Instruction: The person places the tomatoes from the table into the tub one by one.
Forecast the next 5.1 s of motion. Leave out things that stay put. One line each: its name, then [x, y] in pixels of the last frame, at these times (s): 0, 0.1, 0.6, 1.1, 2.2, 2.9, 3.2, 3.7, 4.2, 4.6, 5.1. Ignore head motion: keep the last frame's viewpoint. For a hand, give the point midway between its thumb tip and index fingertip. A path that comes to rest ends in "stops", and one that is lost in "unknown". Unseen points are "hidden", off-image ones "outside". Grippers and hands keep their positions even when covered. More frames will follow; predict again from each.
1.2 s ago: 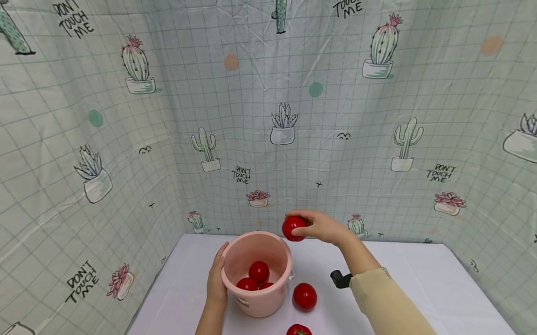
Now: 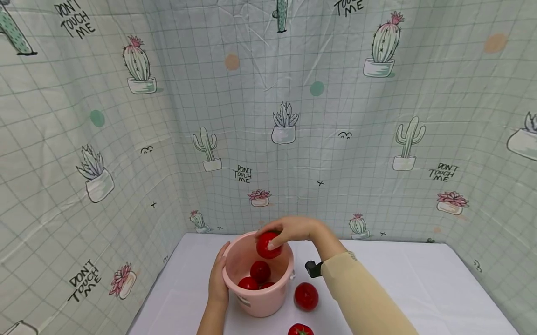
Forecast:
red tomato: [268, 245] [266, 246] [260, 254] [257, 259] [274, 270] stops
right hand: [264, 240] [261, 242] [253, 251] [251, 256] [265, 246] [293, 248] [296, 262] [297, 275] [297, 283] [298, 289] [298, 290]

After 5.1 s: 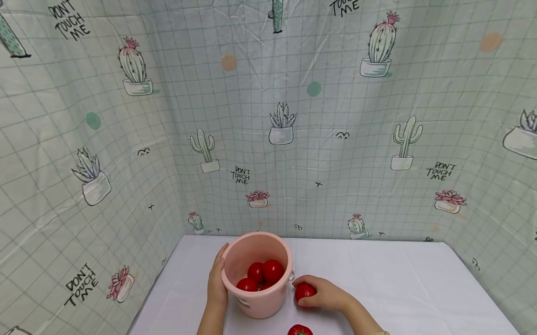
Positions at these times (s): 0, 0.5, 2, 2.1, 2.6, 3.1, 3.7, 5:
red tomato: [305, 296] [307, 290] [308, 248] [308, 245] [305, 233] [295, 230] [280, 232] [249, 247]
right hand: [297, 291] [298, 284] [301, 241] [300, 239] [297, 226] [288, 223] [273, 227] [241, 246]

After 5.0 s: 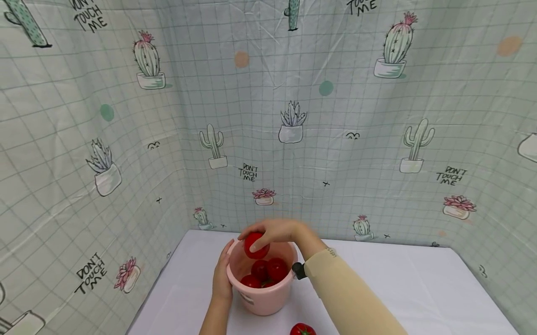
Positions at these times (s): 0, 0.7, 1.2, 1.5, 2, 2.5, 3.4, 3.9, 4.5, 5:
red tomato: [257, 245] [263, 274] stops
red tomato with green stem: [303, 331] [303, 331] [303, 331] [303, 331] [303, 331] [303, 331] [303, 331] [303, 330] [307, 326] [313, 303]
right hand: [248, 244] [247, 248] [253, 247] [264, 245] [303, 257] [308, 303] [304, 329] [302, 332] [306, 321] [315, 295]

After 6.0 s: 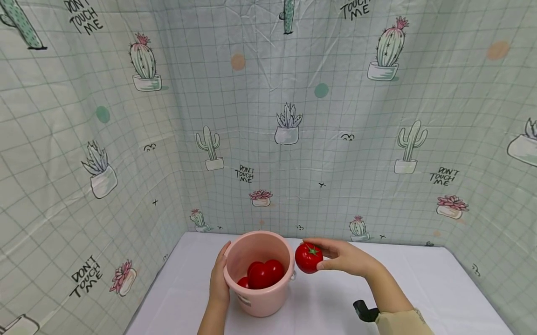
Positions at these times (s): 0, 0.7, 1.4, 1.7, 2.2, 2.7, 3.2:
red tomato with green stem: [309, 257] [292, 247] [269, 245] [260, 248] [252, 256] [242, 262] [242, 262]
right hand: [312, 251] [294, 241] [271, 239] [262, 243] [251, 250] [256, 251] [268, 246]

